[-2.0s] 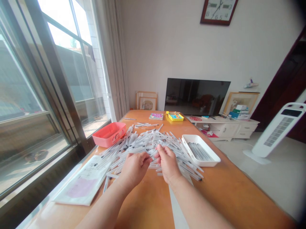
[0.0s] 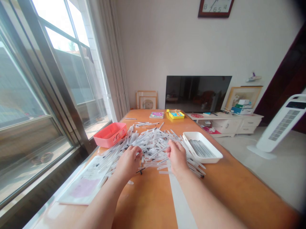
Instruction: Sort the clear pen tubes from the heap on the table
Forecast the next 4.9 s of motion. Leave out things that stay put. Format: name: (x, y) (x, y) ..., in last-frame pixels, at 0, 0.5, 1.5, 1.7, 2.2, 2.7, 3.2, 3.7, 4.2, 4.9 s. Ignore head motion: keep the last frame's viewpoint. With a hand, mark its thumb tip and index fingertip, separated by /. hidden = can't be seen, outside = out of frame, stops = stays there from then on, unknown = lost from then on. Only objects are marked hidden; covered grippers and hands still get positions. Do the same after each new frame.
clear pen tube: (163, 150) (164, 149) (143, 153) (141, 154) (141, 156) (142, 154) (147, 150) (174, 133) (196, 141) hidden
left hand: (141, 154)/(142, 155) (149, 154)/(148, 154) (133, 143)/(139, 148) (132, 143)/(137, 149) (133, 142)/(135, 150) (135, 143)/(138, 149) (138, 146)/(139, 147) (143, 147)/(145, 151) (142, 146)/(142, 150) (135, 143)/(135, 147)
right hand: (170, 140)/(169, 145) (173, 138)/(171, 143) (149, 154)/(149, 156) (147, 155)/(147, 157) (145, 157)/(145, 160) (146, 156)/(146, 159) (150, 151)/(149, 150) (173, 131)/(172, 138) (197, 141)/(196, 141) (198, 147)/(197, 144)

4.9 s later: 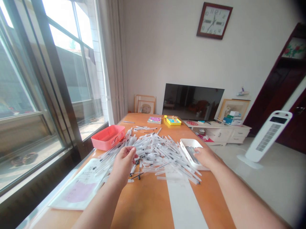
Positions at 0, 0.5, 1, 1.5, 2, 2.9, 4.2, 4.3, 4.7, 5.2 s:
clear pen tube: hidden hidden hidden hidden hidden (126, 163) (137, 165) (137, 165) (137, 166) (140, 166)
black ink refill: (137, 176) (137, 176) (137, 176) (137, 177) (144, 171) (157, 157) (165, 152) (165, 152) (163, 154) (154, 161)
clear pen tube: (131, 181) (131, 181) (131, 181) (131, 181) (131, 181) (121, 187) (121, 211) stops
left hand: (138, 147)/(136, 150) (131, 145)/(130, 148) (124, 143)/(123, 146) (123, 146)/(123, 148) (124, 160)/(125, 161) (127, 162)/(127, 162) (147, 164)/(147, 165) (147, 166)/(148, 166) stops
right hand: (195, 154)/(194, 151) (160, 161)/(158, 162) (148, 172)/(144, 172) (148, 174)/(146, 174) (157, 170)/(155, 172) (161, 157)/(159, 156) (173, 145)/(170, 147) (173, 145)/(170, 147) (171, 146)/(168, 145) (161, 153)/(163, 153)

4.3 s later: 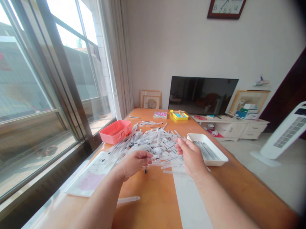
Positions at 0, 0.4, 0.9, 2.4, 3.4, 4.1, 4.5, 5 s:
clear pen tube: (142, 158) (143, 159) (146, 160) (141, 155) (141, 154) (148, 156) (151, 156) (152, 158)
black ink refill: (171, 146) (169, 148) (160, 154) hidden hidden hidden hidden hidden
small black pen plug: (146, 172) (146, 172) (146, 172) hidden (146, 173) (160, 151) (161, 151) hidden
left hand: (153, 160)/(154, 160) (152, 160)/(153, 161) (154, 159)/(155, 161) (147, 152)/(148, 154) (147, 151)/(148, 154) (154, 156)/(155, 160) (154, 156)/(156, 160) (154, 158)/(157, 161)
right hand: (179, 139)/(176, 141) (177, 140)/(174, 140) (167, 147)/(169, 147) (151, 172)/(148, 172) (148, 176)/(146, 177) (165, 147)/(164, 148) (163, 149)/(162, 153) (161, 150)/(161, 156)

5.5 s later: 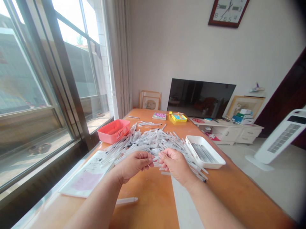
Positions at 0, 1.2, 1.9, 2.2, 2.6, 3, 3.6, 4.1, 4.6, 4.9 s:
clear pen tube: (151, 160) (154, 160) (155, 159) (156, 159) (157, 159) (157, 159) (158, 157) (163, 155) stops
left hand: (154, 160)/(155, 164) (156, 162)/(156, 164) (157, 163)/(156, 164) (157, 163)/(157, 164) (157, 163)/(157, 162) (155, 163)/(156, 163) (156, 160)/(157, 162) (144, 146)/(143, 144) (132, 160)/(134, 160) (132, 165)/(136, 162)
right hand: (159, 152)/(160, 159) (163, 151)/(166, 162) (160, 154)/(164, 163) (164, 151)/(166, 162) (162, 153)/(167, 163) (161, 155)/(166, 164) (161, 153)/(164, 163) (169, 148)/(172, 158) (171, 147)/(174, 157) (172, 147)/(175, 157)

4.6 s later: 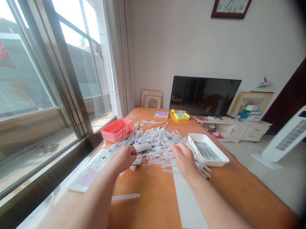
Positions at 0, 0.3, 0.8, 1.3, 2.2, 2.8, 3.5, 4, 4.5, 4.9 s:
clear pen tube: (166, 153) (166, 152) (164, 150) (156, 148) (153, 151) (153, 151) (173, 144) (211, 136) (217, 139) (204, 141)
black ink refill: (140, 165) (142, 165) (138, 182) stops
left hand: (134, 158)/(136, 158) (135, 162)/(138, 160) (140, 144)/(139, 142) (140, 145)/(139, 144) (148, 142)/(147, 144) (148, 141)/(148, 143) (146, 140)/(145, 138) (151, 144)/(150, 144) stops
right hand: (173, 145)/(176, 154) (173, 145)/(176, 155) (172, 144)/(173, 153) (167, 147)/(168, 154) (158, 157)/(153, 153) (158, 157)/(154, 152) (176, 143)/(175, 148) (211, 139)/(212, 137) (221, 131)/(216, 135) (202, 140)/(203, 141)

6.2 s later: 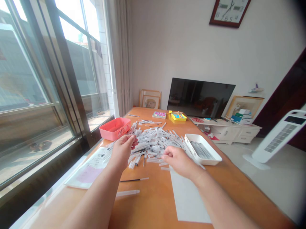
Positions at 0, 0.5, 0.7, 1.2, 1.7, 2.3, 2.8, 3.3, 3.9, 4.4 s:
black ink refill: (134, 180) (134, 180) (136, 178) (154, 160) (164, 150) (176, 144) (177, 144) (170, 151) (159, 156) hidden
clear pen tube: hidden hidden hidden hidden (138, 158) (143, 156) (151, 160) (151, 163) (154, 158) (156, 155)
left hand: (137, 135)/(137, 138) (133, 135)/(133, 137) (134, 135)/(134, 137) (136, 137)/(135, 139) (135, 154)/(139, 153) (147, 146)/(147, 147) (157, 154)/(156, 158) (159, 158)/(158, 161) (158, 157)/(158, 160) (150, 151)/(148, 153)
right hand: (164, 157)/(166, 159) (146, 179)/(147, 179) (146, 180)/(147, 180) (164, 163)/(164, 164) (176, 150)/(172, 149) (186, 141)/(183, 139) (190, 139)/(188, 137) (184, 141)/(182, 139) (167, 151)/(164, 152) (166, 154)/(162, 152)

